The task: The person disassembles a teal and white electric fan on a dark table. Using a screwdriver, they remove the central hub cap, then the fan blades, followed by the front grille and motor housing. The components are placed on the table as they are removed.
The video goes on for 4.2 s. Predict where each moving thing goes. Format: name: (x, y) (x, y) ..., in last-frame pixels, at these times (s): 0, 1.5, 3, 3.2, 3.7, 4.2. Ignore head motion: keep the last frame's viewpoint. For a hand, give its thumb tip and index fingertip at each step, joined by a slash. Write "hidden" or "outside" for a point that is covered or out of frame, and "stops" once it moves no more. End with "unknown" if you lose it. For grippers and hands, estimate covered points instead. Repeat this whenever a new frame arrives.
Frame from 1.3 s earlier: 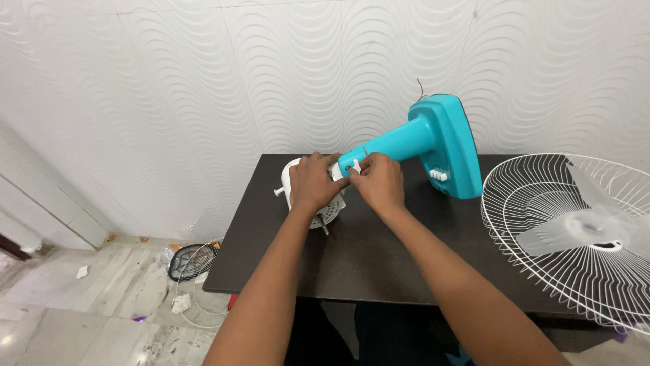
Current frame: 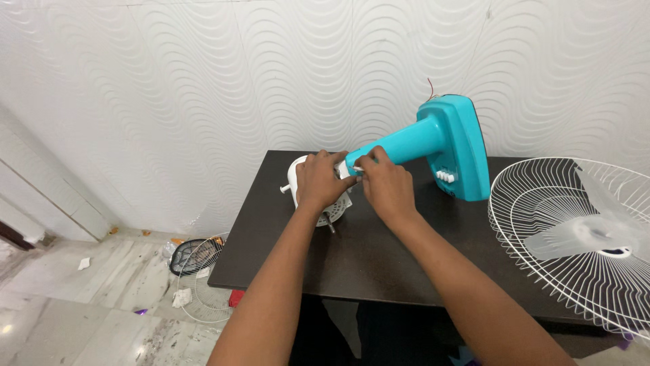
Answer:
small white plastic knob: (359, 169) (357, 167) (533, 226) (513, 225) (520, 233) (520, 233)
yellow-handled screwdriver: hidden hidden (559, 219) (534, 214) (390, 191) (371, 180)
right hand: (361, 178)/(361, 168) (359, 166)/(382, 181) (534, 235)/(537, 226) (517, 230)/(524, 222) (391, 205)/(384, 187) (364, 180)/(364, 176)

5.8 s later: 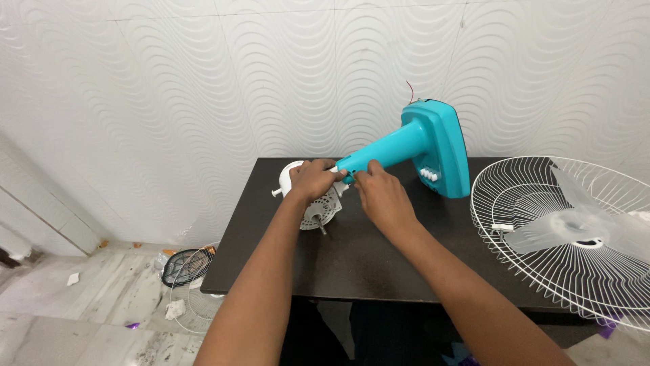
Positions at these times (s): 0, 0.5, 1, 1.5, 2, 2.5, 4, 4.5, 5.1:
yellow-handled screwdriver: hidden (357, 181) (361, 181) (364, 181) (373, 185) (372, 192) (375, 200) stops
left hand: (347, 173)/(337, 169) (347, 175)/(338, 170) (347, 176)/(339, 171) (349, 175)/(342, 170) (368, 147)/(357, 165) (367, 154)/(363, 166) (369, 157)/(362, 175) stops
right hand: (356, 186)/(361, 181) (351, 185)/(363, 179) (356, 182)/(369, 187) (358, 183)/(365, 180) (365, 186)/(369, 183) (366, 194)/(367, 189) (367, 200)/(374, 196) (369, 199)/(374, 199) (368, 200)/(377, 202)

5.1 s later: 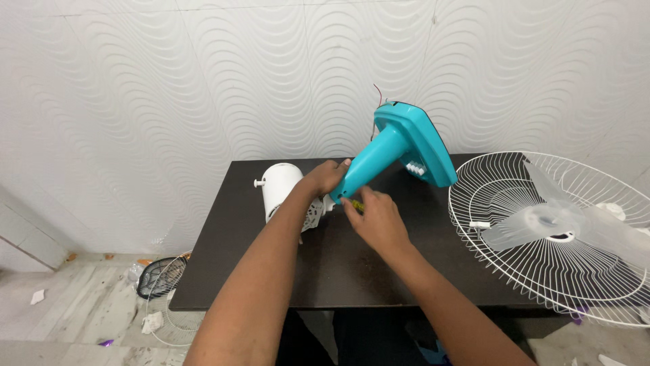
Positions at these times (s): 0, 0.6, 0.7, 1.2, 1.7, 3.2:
yellow-handled screwdriver: (355, 204) (356, 210) (356, 210) (361, 220) (359, 216) (362, 208)
left hand: (349, 160)/(341, 179) (356, 161)/(346, 175) (357, 161)/(347, 176) (358, 162)/(345, 176) (358, 162)/(344, 175) (332, 160)/(339, 152)
right hand: (348, 202)/(357, 205) (349, 211)/(351, 205) (347, 213)/(352, 203) (350, 213)/(353, 211) (351, 214)/(350, 207) (367, 208)/(363, 213)

